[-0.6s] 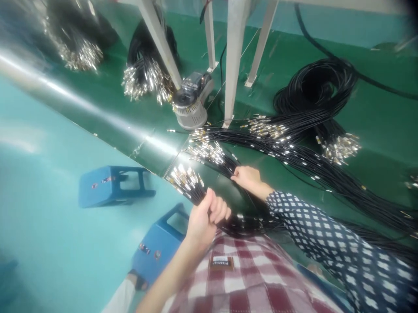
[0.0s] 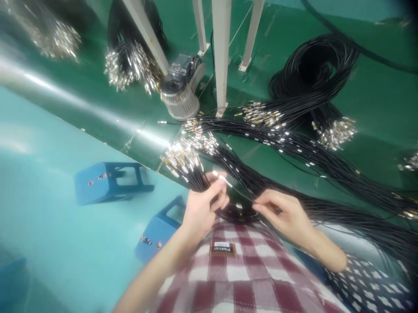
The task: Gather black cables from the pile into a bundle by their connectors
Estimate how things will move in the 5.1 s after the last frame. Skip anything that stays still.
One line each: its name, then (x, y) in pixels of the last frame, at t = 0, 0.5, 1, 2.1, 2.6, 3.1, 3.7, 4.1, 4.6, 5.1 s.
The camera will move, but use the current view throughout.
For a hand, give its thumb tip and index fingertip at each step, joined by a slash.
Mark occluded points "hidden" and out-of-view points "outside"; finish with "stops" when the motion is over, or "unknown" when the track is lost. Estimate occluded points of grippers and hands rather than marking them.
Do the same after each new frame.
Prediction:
bundle of black cables with metal connectors: (201, 185) (202, 191) (200, 187) (190, 190) (194, 182) (199, 182) (201, 184) (197, 181) (197, 176) (192, 189)
single black cable: (253, 203) (244, 198) (243, 195) hidden hidden hidden hidden hidden hidden hidden
single black cable: hidden hidden hidden (218, 161) (250, 197) (251, 201) (241, 198) (251, 204) hidden hidden
left hand: (225, 180)/(224, 176) (230, 189)/(226, 189) (225, 183)/(225, 176) (198, 181)/(205, 199) (214, 175)/(211, 168) (224, 179)/(222, 173) (227, 179)/(224, 183) (221, 174)/(216, 179) (216, 171)/(220, 176) (201, 173)/(198, 196)
right hand: (255, 205)/(257, 210) (240, 201)/(239, 204) (244, 198)/(240, 205) (216, 163)/(218, 164) (252, 198)/(255, 202) (254, 202)/(258, 207) (238, 196)/(239, 194) (251, 205)/(251, 204) (220, 182)/(219, 194) (230, 167)/(232, 168)

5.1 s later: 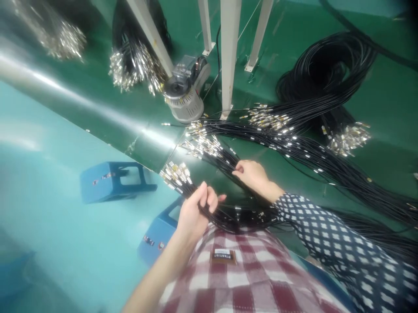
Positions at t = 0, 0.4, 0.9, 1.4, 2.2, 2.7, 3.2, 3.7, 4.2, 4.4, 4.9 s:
bundle of black cables with metal connectors: (197, 198) (199, 190) (211, 192) (208, 194) (200, 192) (197, 196) (200, 197) (201, 198) (202, 196) (199, 194) (199, 193)
single black cable: (235, 170) (259, 194) (262, 223) (243, 200) hidden hidden hidden hidden hidden hidden hidden
single black cable: hidden hidden hidden hidden hidden (245, 179) (258, 207) (247, 207) (239, 202) (257, 204) (241, 209)
left hand: (206, 182)/(202, 206) (217, 182)/(219, 182) (236, 191)/(234, 192) (238, 192)/(230, 199) (216, 184)/(221, 190) (207, 181)/(207, 202) (220, 190)/(222, 191) (220, 188)/(222, 194) (226, 191)/(228, 189) (221, 185)/(222, 186) (220, 184)/(225, 187)
right hand: (234, 172)/(236, 173) (259, 195)/(262, 198) (263, 223)/(268, 229) (246, 204)/(246, 214) (226, 203)/(233, 215) (243, 181)/(249, 187) (260, 208)/(263, 216) (238, 204)/(239, 209) (235, 199)/(237, 212) (260, 205)/(256, 210) (242, 207)/(242, 212)

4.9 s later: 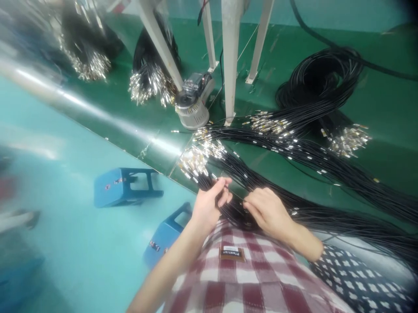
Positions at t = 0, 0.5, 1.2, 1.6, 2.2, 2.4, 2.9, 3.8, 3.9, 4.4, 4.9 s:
bundle of black cables with metal connectors: (206, 185) (205, 190) (209, 185) (209, 188) (214, 189) (216, 189) (209, 192) (212, 185) (216, 188) (217, 190) (212, 184)
single black cable: hidden (246, 177) (265, 217) (268, 219) (263, 229) (256, 219) hidden hidden hidden hidden hidden
single black cable: hidden hidden hidden hidden hidden hidden (243, 175) (269, 217) (267, 218) (257, 215) (256, 214)
left hand: (225, 177)/(229, 180) (211, 177)/(214, 194) (227, 178)/(229, 176) (230, 181)/(232, 183) (236, 185)/(236, 189) (242, 187)/(238, 192) (221, 179)/(219, 200) (234, 181)/(232, 181) (241, 185)/(236, 186) (246, 189)/(237, 196) (233, 180)/(232, 185)
right hand: (246, 201)/(246, 207) (248, 180)/(251, 182) (267, 219)/(275, 226) (269, 223)/(277, 229) (265, 228)/(266, 233) (258, 224)/(257, 229) (241, 179)/(244, 185) (269, 218)/(273, 223) (268, 218)/(272, 223) (255, 212)/(258, 215) (261, 221)/(258, 219)

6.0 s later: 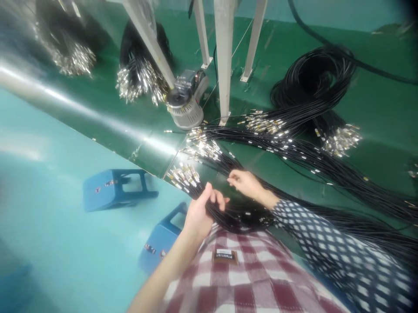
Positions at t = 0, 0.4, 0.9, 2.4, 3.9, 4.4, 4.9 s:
bundle of black cables with metal connectors: (201, 197) (207, 188) (209, 196) (201, 197) (210, 197) (204, 192) (196, 199)
single black cable: (229, 179) (258, 208) (254, 212) hidden hidden hidden hidden
single black cable: hidden hidden hidden (222, 172) (238, 198) (245, 203) hidden
left hand: (211, 183)/(212, 202) (229, 185)/(230, 176) (233, 192)/(231, 184) (209, 186)/(212, 194) (236, 192)/(227, 197) (224, 185)/(226, 183) (203, 186)/(206, 205)
right hand: (229, 180)/(230, 183) (259, 212)/(258, 214) (254, 211)/(254, 214) (221, 176)/(224, 174) (242, 206)/(243, 215) (246, 206)/(245, 219) (229, 181)/(233, 188)

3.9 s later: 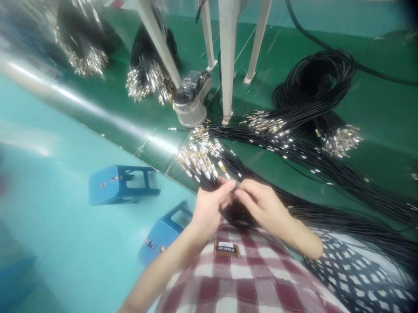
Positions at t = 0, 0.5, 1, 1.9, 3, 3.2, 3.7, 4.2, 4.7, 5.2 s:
bundle of black cables with metal connectors: (210, 186) (205, 182) (196, 190) (204, 180) (209, 190) (210, 189) (204, 185) (200, 187) (195, 186) (202, 182)
single black cable: hidden hidden (232, 174) (266, 226) (253, 224) (244, 209) (269, 233) hidden hidden hidden
single black cable: hidden hidden hidden hidden hidden hidden hidden hidden (227, 173) (255, 209)
left hand: (234, 182)/(226, 188) (224, 176)/(226, 175) (204, 178)/(205, 195) (221, 175)/(218, 177) (233, 190)/(231, 188) (235, 191)/(233, 189) (225, 180)/(222, 182) (212, 176)/(216, 186) (205, 174)/(207, 187) (220, 175)/(220, 178)
right hand: (239, 196)/(240, 205) (243, 197)/(242, 210) (229, 176)/(233, 183) (272, 229)/(274, 235) (253, 229)/(252, 232) (239, 207)/(239, 210) (272, 235)/(269, 235) (224, 182)/(228, 193) (227, 173)/(228, 177) (253, 207)/(257, 213)

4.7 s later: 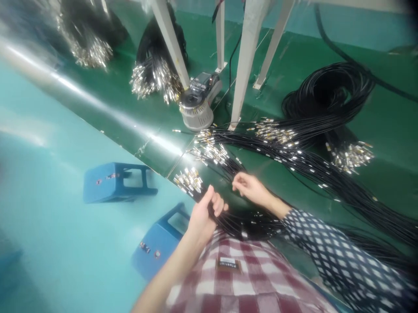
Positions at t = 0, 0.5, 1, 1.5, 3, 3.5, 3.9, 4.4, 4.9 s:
bundle of black cables with metal connectors: (204, 199) (212, 198) (211, 198) (209, 200) (216, 205) (217, 205) (221, 205) (220, 208) (221, 210)
single black cable: (234, 183) (269, 232) (260, 225) (240, 213) hidden hidden hidden hidden hidden
single black cable: hidden hidden hidden hidden (261, 226) (277, 234) (259, 220) (257, 216) (258, 216)
left hand: (215, 187)/(216, 202) (233, 191)/(231, 193) (232, 193)/(232, 196) (228, 193)/(231, 190) (238, 200)/(235, 203) (238, 198)/(240, 196) (243, 201)/(243, 200) (237, 200)/(242, 200) (241, 204)/(246, 202)
right hand: (234, 184)/(235, 187) (266, 228)/(269, 234) (259, 226)/(256, 228) (240, 212)/(241, 224) (263, 229)/(256, 228) (281, 238)/(274, 237) (263, 223)/(256, 218) (256, 214)/(254, 233) (254, 215)/(257, 234)

